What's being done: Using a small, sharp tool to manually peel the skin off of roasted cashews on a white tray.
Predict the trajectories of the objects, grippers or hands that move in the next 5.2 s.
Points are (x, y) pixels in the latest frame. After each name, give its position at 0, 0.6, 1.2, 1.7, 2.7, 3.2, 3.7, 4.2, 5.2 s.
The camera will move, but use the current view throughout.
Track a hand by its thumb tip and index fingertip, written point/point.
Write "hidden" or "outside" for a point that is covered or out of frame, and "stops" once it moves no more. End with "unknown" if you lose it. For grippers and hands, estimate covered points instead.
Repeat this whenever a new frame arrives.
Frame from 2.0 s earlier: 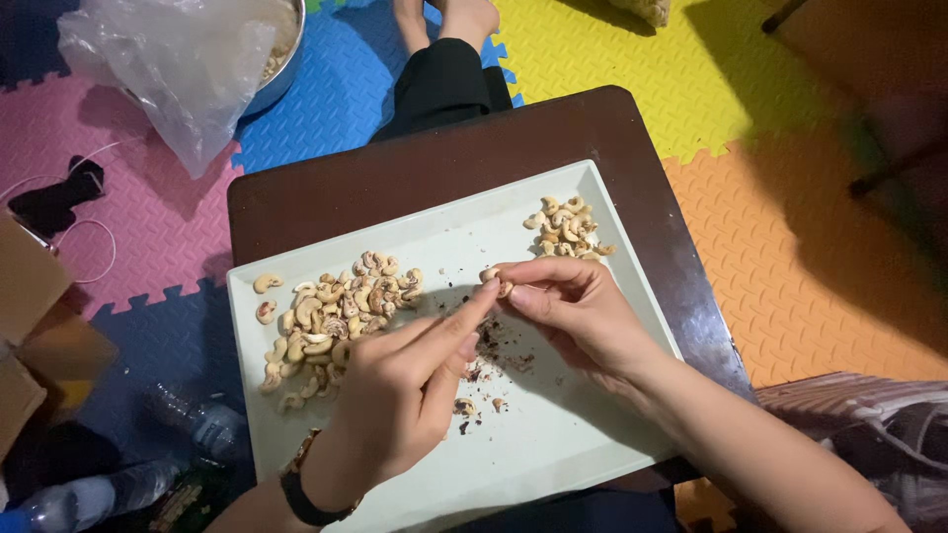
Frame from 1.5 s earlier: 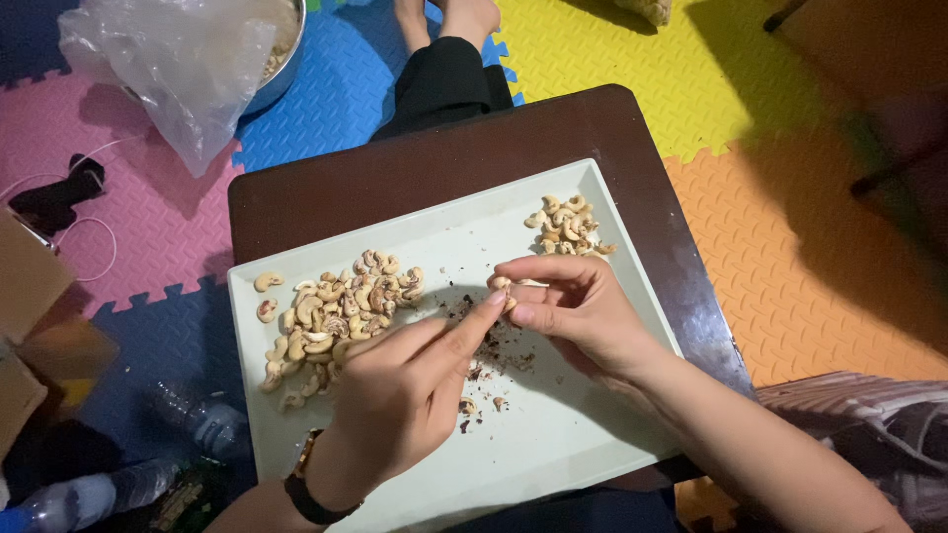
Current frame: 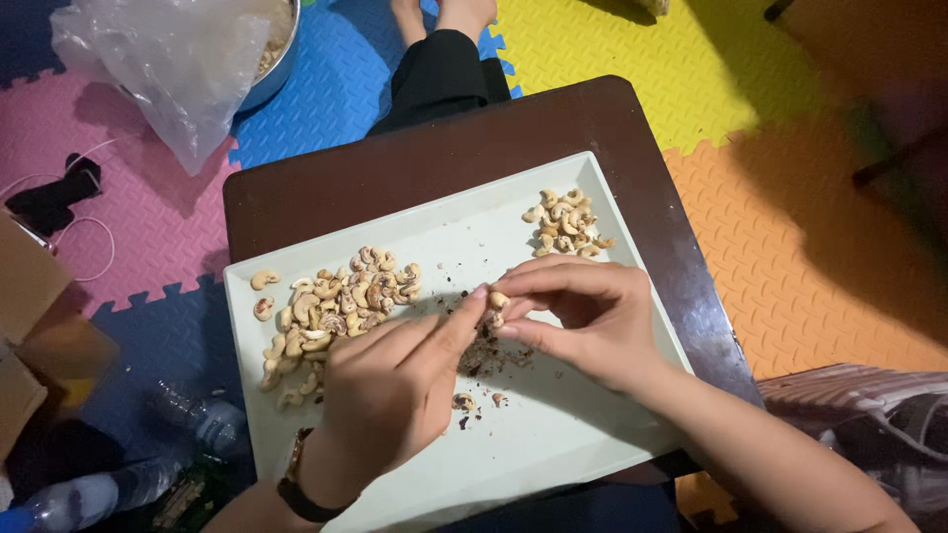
cashew with patches of brown skin: (496, 306) (498, 304) (497, 300) (499, 301) (498, 313) (494, 323) (493, 331) (492, 332) (498, 308)
left hand: (453, 330)/(482, 296) (467, 334)/(485, 296) (445, 325)/(484, 289) (454, 326)/(493, 285) (434, 334)/(493, 291) (433, 333)/(491, 292) (452, 346)/(494, 297) (438, 346)/(492, 301) (453, 336)/(472, 287)
right hand: (498, 336)/(498, 288) (499, 333)/(499, 286) (497, 329)/(494, 287) (503, 329)/(499, 284) (498, 336)/(494, 292) (497, 334)/(492, 293) (500, 350)/(489, 306) (499, 350)/(488, 307) (504, 336)/(486, 293)

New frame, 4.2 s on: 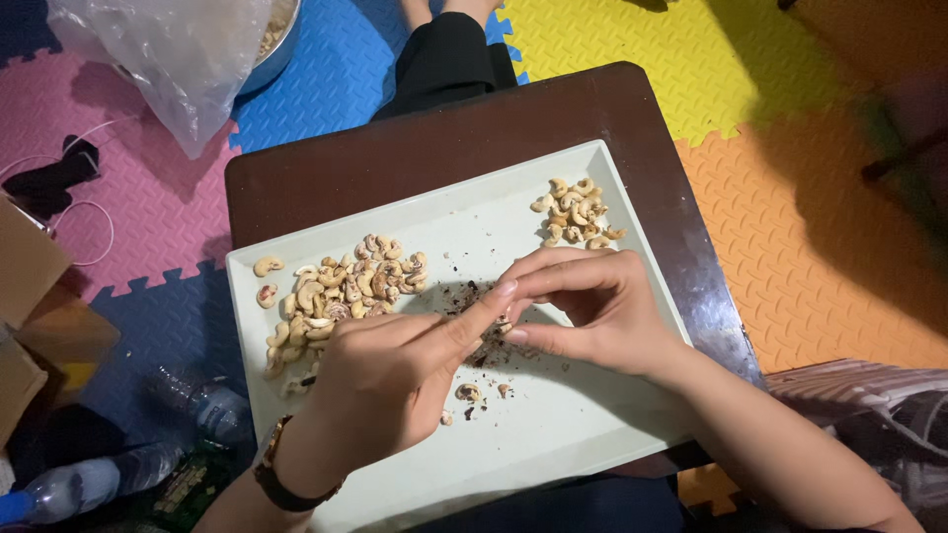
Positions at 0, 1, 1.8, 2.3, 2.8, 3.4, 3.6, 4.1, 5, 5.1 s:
cashew with patches of brown skin: (504, 321) (509, 297) (526, 291) (524, 294) (524, 293) (522, 300) (524, 296) (522, 299) (502, 303) (495, 306)
left hand: (448, 334)/(505, 289) (463, 325)/(484, 275) (467, 321)/(510, 285) (472, 328)/(508, 288) (451, 321)/(506, 284) (461, 323)/(498, 295) (483, 330)/(506, 291) (452, 314)/(506, 286) (504, 333)/(494, 306) (496, 325)/(492, 305)
right hand: (511, 340)/(500, 295) (515, 325)/(497, 281) (519, 317)/(524, 274) (515, 321)/(519, 275) (514, 320)/(522, 281) (521, 327)/(523, 287) (520, 324)/(521, 280) (519, 326)/(527, 292) (501, 319)/(494, 298) (503, 308)/(498, 301)

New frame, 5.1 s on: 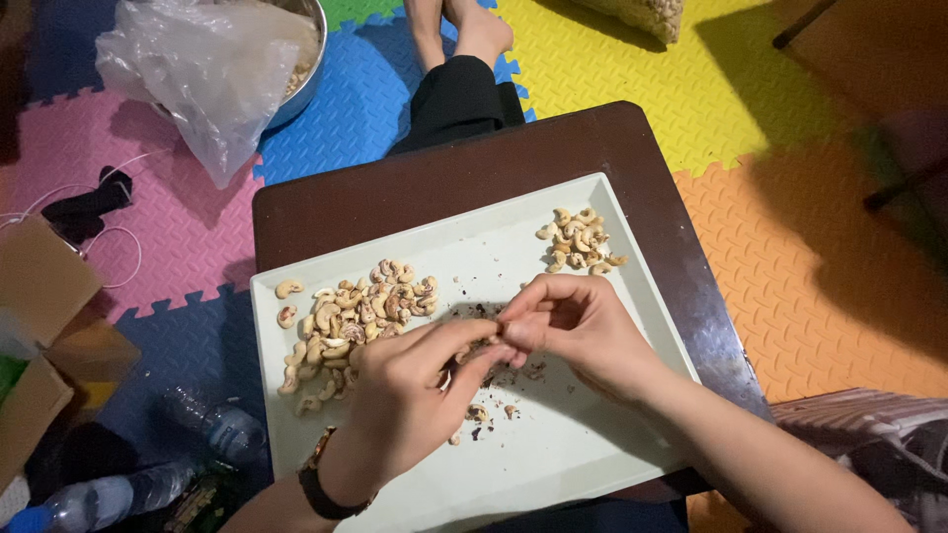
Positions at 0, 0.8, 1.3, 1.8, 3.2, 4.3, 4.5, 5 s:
cashew with patches of brown skin: (501, 330) (491, 337) (487, 335) (487, 327) (496, 309) (498, 315) stops
left hand: (501, 347)/(497, 329) (484, 339)/(488, 325) (480, 340)/(485, 322) (482, 337)/(486, 324) (463, 341)/(462, 347) (461, 333)/(457, 352) stops
right hand: (508, 332)/(504, 325) (498, 363)/(479, 308) (502, 327)/(483, 316) (495, 352)/(474, 305) (503, 328)/(488, 291) (496, 336)/(490, 308) stops

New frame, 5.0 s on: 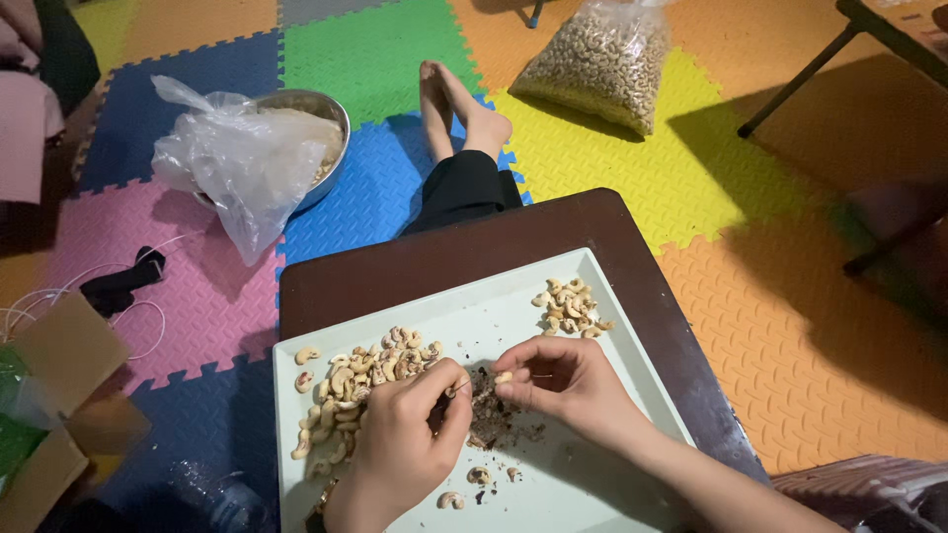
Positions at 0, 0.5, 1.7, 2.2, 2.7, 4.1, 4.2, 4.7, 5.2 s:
small thin peeling knife: (459, 386) (457, 389) (460, 385) (460, 386) (459, 386) hidden hidden hidden (360, 463)
left hand: (462, 392)/(458, 409) (471, 384)/(462, 414) (464, 390)/(459, 411) (468, 391)/(462, 407) (465, 392)/(461, 409) (477, 391)/(495, 362) (478, 397)/(500, 355) (478, 395)/(504, 352) (472, 397)/(499, 363)
right hand: (499, 392)/(495, 373) (496, 403)/(510, 386) (503, 382)/(491, 371) (502, 387)/(508, 364) (503, 382)/(507, 365) (513, 373)/(488, 364) (516, 372)/(492, 354) (518, 376)/(504, 366) (521, 371)/(513, 354)

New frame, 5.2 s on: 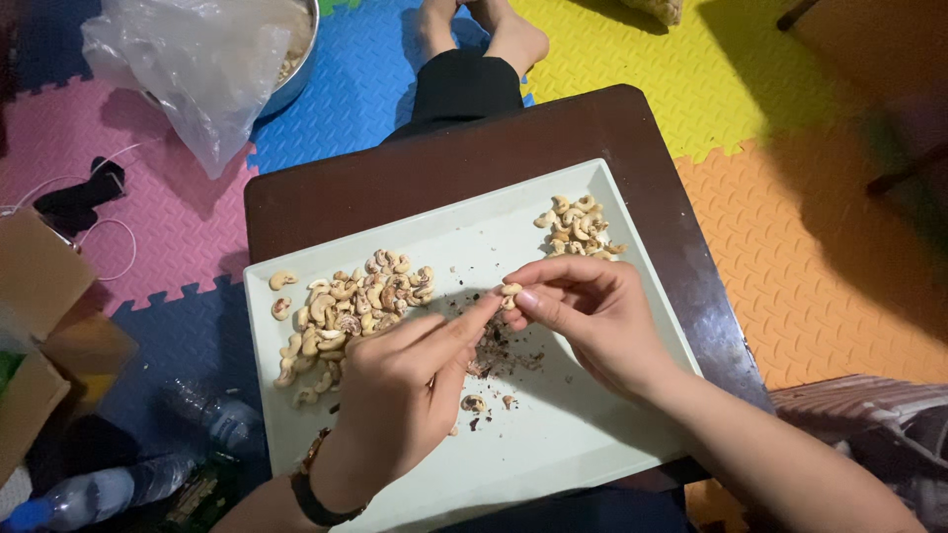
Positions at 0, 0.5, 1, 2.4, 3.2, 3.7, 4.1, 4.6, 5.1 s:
cashew with patches of brown skin: (510, 295) (509, 294) (503, 277) (505, 318) (511, 323) (519, 335) (519, 332) (510, 330) (503, 331)
left hand: (462, 332)/(495, 295) (451, 328)/(496, 295) (446, 316)/(491, 283) (462, 337)/(495, 296) (459, 348)/(502, 309) (452, 364)/(511, 323) (447, 361)/(516, 326) (477, 348)/(508, 316) (467, 339)/(503, 311)
right hand: (520, 303)/(511, 284) (518, 306)/(511, 284) (511, 290)/(506, 266) (514, 328)/(496, 286) (521, 329)/(492, 303) (524, 338)/(498, 321) (521, 338)/(498, 321) (514, 336)/(495, 310) (505, 354)/(485, 303)

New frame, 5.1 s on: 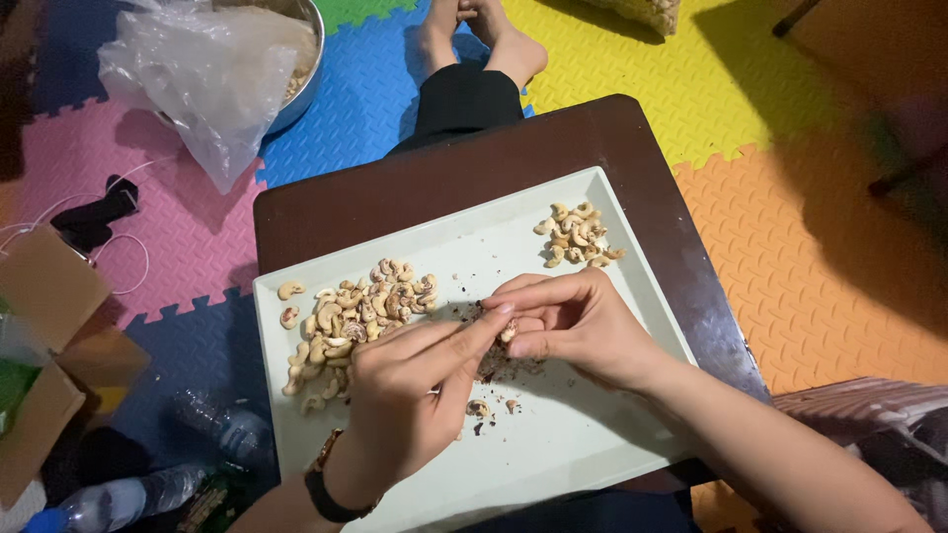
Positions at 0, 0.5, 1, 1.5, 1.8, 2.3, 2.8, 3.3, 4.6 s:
cashew with patches of brown skin: (507, 332) (511, 315) (515, 315) (515, 319) (514, 317) (513, 309) (515, 295) (490, 333) (494, 309)
small thin peeling knife: hidden hidden hidden hidden (336, 394) (376, 375) (412, 359) (444, 344) (451, 323)
left hand: (471, 339)/(506, 311) (476, 336)/(503, 304) (480, 335)/(508, 303) (482, 344)/(510, 305) (470, 332)/(508, 305) (449, 330)/(513, 296) (465, 321)/(496, 284) (476, 335)/(477, 330) (458, 332)/(459, 343)
right hand: (509, 354)/(489, 305) (511, 332)/(498, 292) (514, 339)/(501, 293) (516, 340)/(500, 297) (514, 338)/(501, 296) (510, 331)/(502, 288) (515, 310)/(496, 277) (484, 349)/(474, 323) (497, 328)/(483, 296)

